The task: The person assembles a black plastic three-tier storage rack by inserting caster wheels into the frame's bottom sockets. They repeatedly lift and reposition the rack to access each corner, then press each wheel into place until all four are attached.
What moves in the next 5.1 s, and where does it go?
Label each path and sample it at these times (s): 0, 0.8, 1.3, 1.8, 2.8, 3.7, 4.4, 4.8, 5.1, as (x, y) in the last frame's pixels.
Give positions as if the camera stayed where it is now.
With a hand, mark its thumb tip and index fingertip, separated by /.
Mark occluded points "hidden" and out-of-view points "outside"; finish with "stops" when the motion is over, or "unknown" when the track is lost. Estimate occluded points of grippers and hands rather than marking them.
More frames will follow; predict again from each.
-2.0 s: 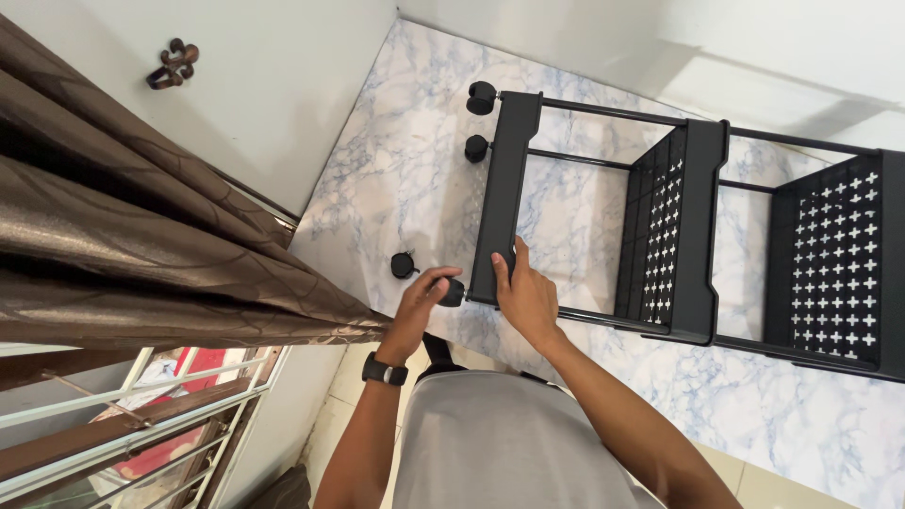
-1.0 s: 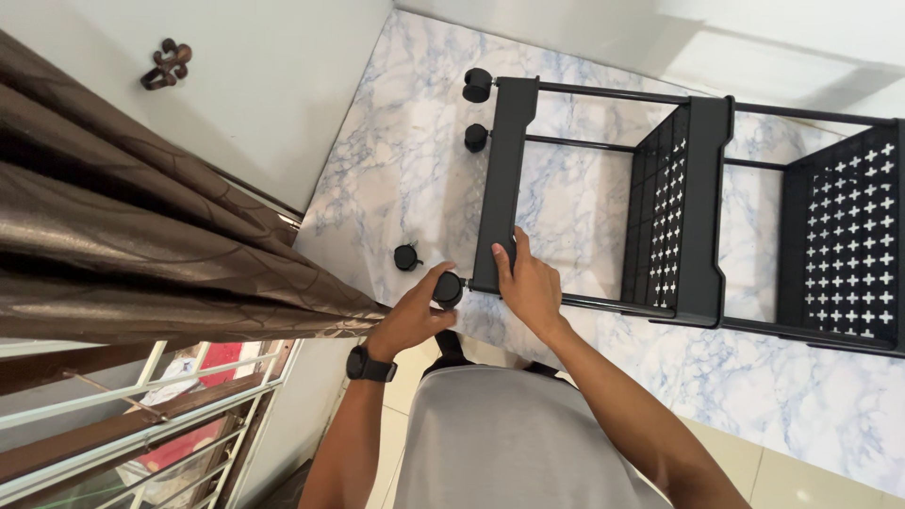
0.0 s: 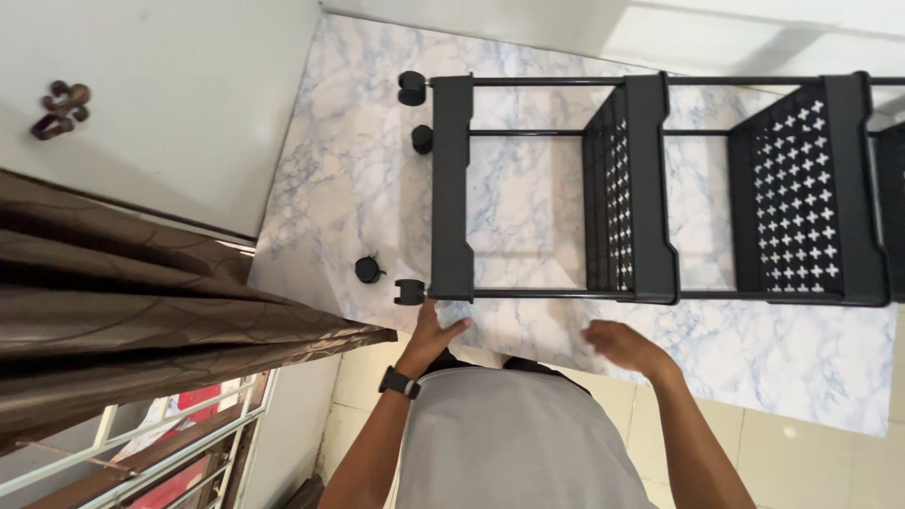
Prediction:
black plastic storage rack: (658, 191) (702, 181) (697, 182) (670, 203) (661, 132) (663, 140) (652, 139) stops
black caster wheel: (409, 291) (404, 257) (373, 134) (343, 106) (384, 16) (395, 41) stops
black caster wheel: (368, 269) (368, 269) (368, 269) hidden hidden (385, 262) (388, 220) (383, 188) (381, 184)
black caster wheel: (421, 139) (429, 141) hidden hidden (401, 206) (413, 221) stops
left hand: (468, 321)/(447, 287) (480, 278)/(429, 247) (464, 213)/(413, 189) (434, 196)/(387, 205) (394, 123)/(405, 107) (402, 267)/(382, 238) (372, 219)/(382, 204) (414, 189)/(394, 171) (413, 192)/(395, 168)
right hand: (589, 337)/(587, 338) (642, 282)/(648, 270) (679, 221)/(686, 197) (688, 183)/(680, 173) (679, 74)/(688, 56) (707, 82)/(720, 60) (715, 86)/(726, 72) (715, 87)/(726, 71) (717, 89)/(739, 72)

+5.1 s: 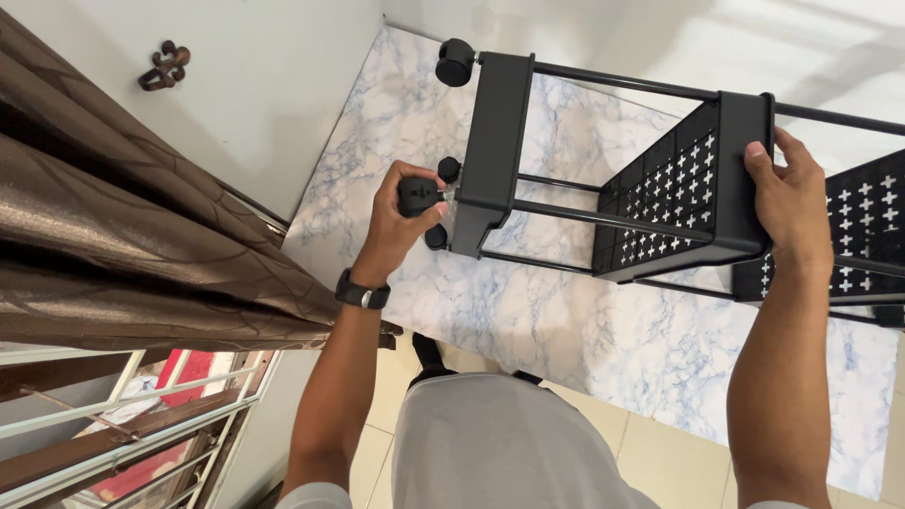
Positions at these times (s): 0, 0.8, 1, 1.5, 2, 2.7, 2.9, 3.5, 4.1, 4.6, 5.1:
black plastic storage rack: (683, 187) (682, 184) (683, 181) (685, 179) (677, 175) (680, 165) (679, 161) (695, 166) (701, 186) (713, 197) (753, 220)
black caster wheel: (416, 195) (427, 197) (427, 200) (424, 206) (415, 206) (418, 206) (420, 207) (420, 204) (424, 212) stops
left hand: (446, 207)/(431, 181) (417, 168)/(435, 175) (424, 185)/(433, 174) (431, 206)/(443, 194) (439, 198)/(436, 194) (445, 202)/(438, 199) (447, 203)/(441, 199) (444, 198)/(443, 193) (442, 234)/(426, 183) (440, 240)/(425, 184) (462, 274)/(442, 232)
right hand: (754, 147)/(776, 132) (493, 198)/(523, 129) (503, 175)/(524, 161) (503, 167)/(524, 179) (489, 167)/(522, 177) (492, 163)/(525, 175) (494, 157)/(526, 168) (488, 159)/(519, 172) (491, 162)/(519, 178) (493, 164)/(521, 175) (567, 242)/(580, 232)

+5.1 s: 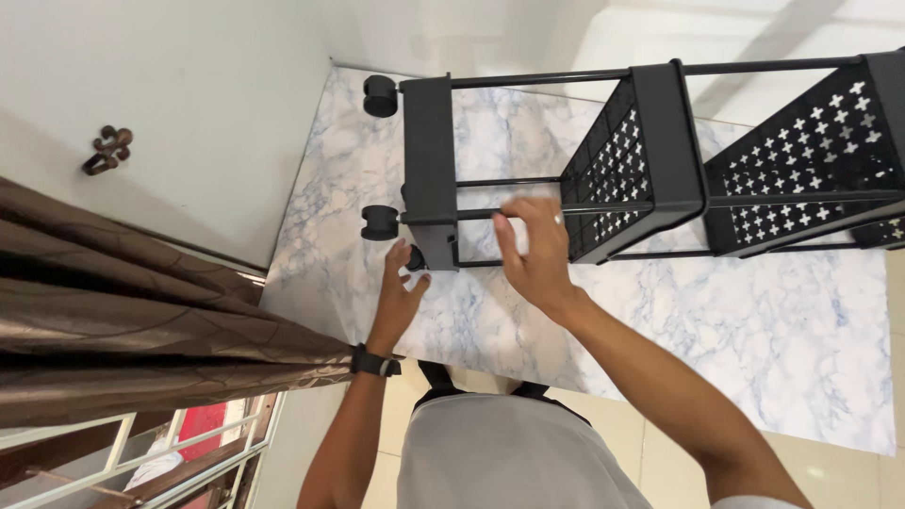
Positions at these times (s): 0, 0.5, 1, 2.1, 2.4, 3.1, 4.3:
black plastic storage rack: (658, 167) (669, 164) (669, 145) (598, 179) (594, 187) (600, 161) (601, 158)
black caster wheel: (379, 96) (379, 96) (376, 78) (330, 67) hidden hidden hidden
black caster wheel: (379, 222) (379, 222) (373, 198) (282, 83) (287, 83) (317, 63) (332, 56)
black caster wheel: (414, 259) (414, 259) (401, 244) (318, 311) (308, 315) (304, 272) (308, 254)
left hand: (428, 276)/(401, 240) (453, 260)/(405, 235) (454, 233)/(424, 216) (370, 224)/(344, 211) (360, 217)/(339, 209) (369, 175)/(347, 178) (283, 244)/(299, 231)
right hand: (501, 222)/(510, 210) (615, 256)/(654, 247) (640, 208)/(657, 193) (589, 133)/(597, 127) (564, 125)/(572, 125) (551, 107)/(550, 100) (747, 201)/(740, 194)

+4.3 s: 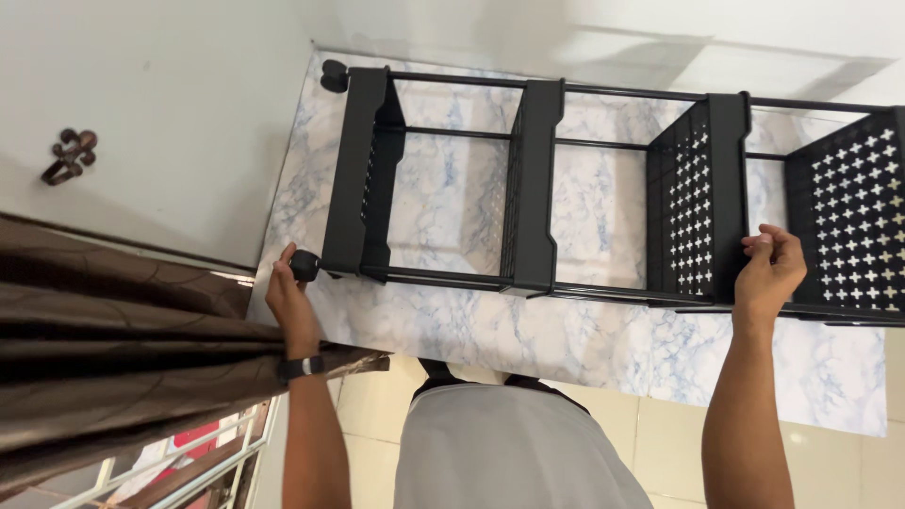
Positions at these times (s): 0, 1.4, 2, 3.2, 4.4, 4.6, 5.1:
black plastic storage rack: (622, 198) (616, 204) (601, 175) (611, 181) (610, 176) (623, 178) (612, 176)
black caster wheel: (334, 76) (332, 76) (324, 50) (393, 47) (393, 47) (400, 46) (377, 37)
black caster wheel: (303, 264) (288, 259) (278, 227) (328, 229) (331, 231) (340, 228) (321, 223)
left hand: (277, 264)/(295, 248) (357, 267)/(322, 261) (346, 243)/(313, 232) (657, 295)/(647, 277) (660, 291)/(644, 278) (659, 292)/(648, 272) (625, 278)/(596, 270)
right hand: (766, 236)/(759, 228) (726, 245)/(726, 260) (713, 213)/(710, 226) (738, 302)/(737, 289) (734, 293)/(721, 294) (754, 295)/(747, 289) (755, 284)/(751, 293)

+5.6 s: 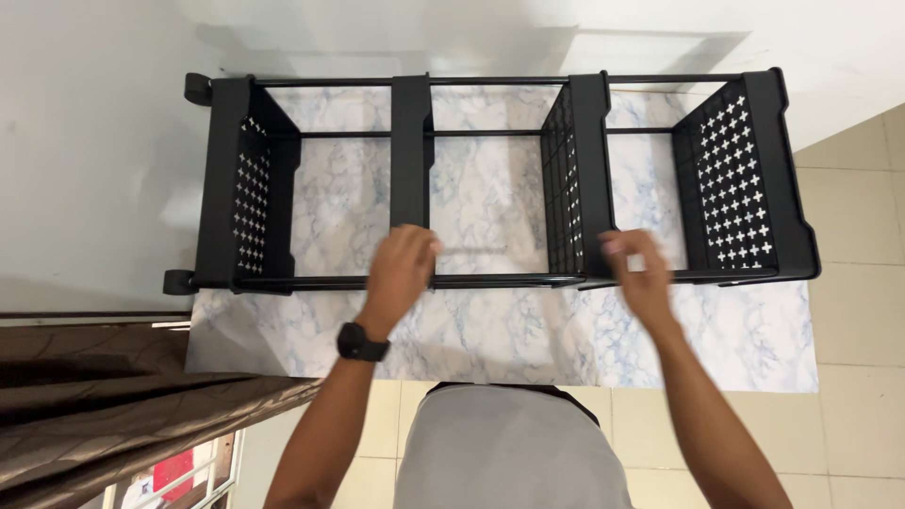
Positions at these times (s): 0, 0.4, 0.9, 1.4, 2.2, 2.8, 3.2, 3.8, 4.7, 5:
black plastic storage rack: (498, 184) (491, 184) (488, 183) (487, 188) (510, 187) (514, 186) (513, 189) (511, 183) (623, 187) (623, 184)
black caster wheel: (198, 89) (176, 97) (172, 96) (184, 102) (255, 105) (264, 106) (263, 107) (234, 95) (333, 110) (334, 103)
black caster wheel: (178, 281) (161, 290) (159, 290) (165, 294) (236, 294) (246, 289) (247, 292) (218, 277) (320, 294) (322, 288)
left hand: (437, 248)/(431, 243) (381, 251)/(369, 281) (378, 257)/(372, 276) (384, 254)/(379, 252) (564, 284)/(550, 274) (559, 279)/(544, 272) (551, 274)/(542, 263) (437, 235)/(403, 192) (564, 243)/(535, 205) (568, 238)/(539, 203)
right hand: (611, 244)/(606, 238) (458, 288)/(465, 277) (461, 280)/(468, 282) (479, 283)/(480, 276) (638, 279)/(641, 275) (640, 280)/(644, 274) (686, 274)/(687, 271) (593, 213)/(601, 225) (743, 206)/(743, 230) (739, 204)/(739, 226)

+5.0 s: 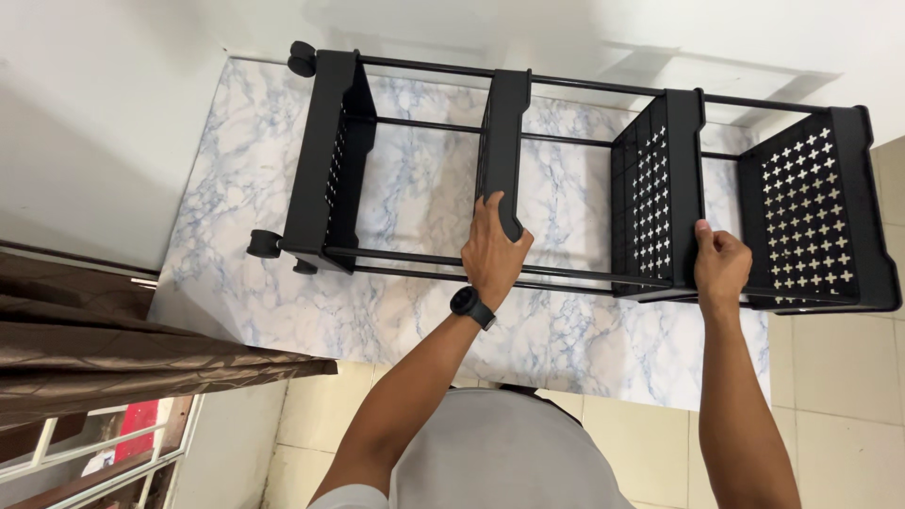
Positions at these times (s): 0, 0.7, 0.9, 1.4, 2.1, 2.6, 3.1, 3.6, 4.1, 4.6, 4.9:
black plastic storage rack: (587, 184) (585, 171) (592, 174) (552, 180) (552, 180) (552, 180) (552, 180) (593, 185) (587, 183) (562, 211) (536, 238)
black caster wheel: hidden hidden hidden (324, 103) (324, 103) (324, 103) (324, 103) (331, 94) (294, 182) (246, 296) (210, 299)
black caster wheel: (301, 58) (312, 41) (318, 42) (310, 40) (310, 40) (310, 40) (310, 40) (319, 33) (323, 45) (300, 96) hidden
black caster wheel: (263, 243) (284, 219) (296, 223) (304, 230) (287, 229) (287, 230) (296, 226) (290, 225) (287, 204) (220, 167) (208, 144)
left hand: (522, 230)/(496, 190) (526, 225)/(504, 183) (450, 220)/(443, 194) (272, 225)/(278, 207) (249, 213)/(276, 217) (255, 214)/(277, 222) (326, 268)/(318, 251) (366, 243)/(328, 225) (367, 233)/(323, 214) (317, 222)/(272, 218) (302, 213)/(250, 207)
right hand: (702, 221)/(701, 245) (708, 212)/(710, 241) (715, 221)/(721, 235) (581, 197)/(585, 195) (249, 246)/(259, 214) (267, 249)/(257, 216) (460, 308)/(458, 299) (508, 270)/(522, 258) (537, 244)/(549, 224) (556, 200)/(557, 190) (548, 186)/(541, 189)

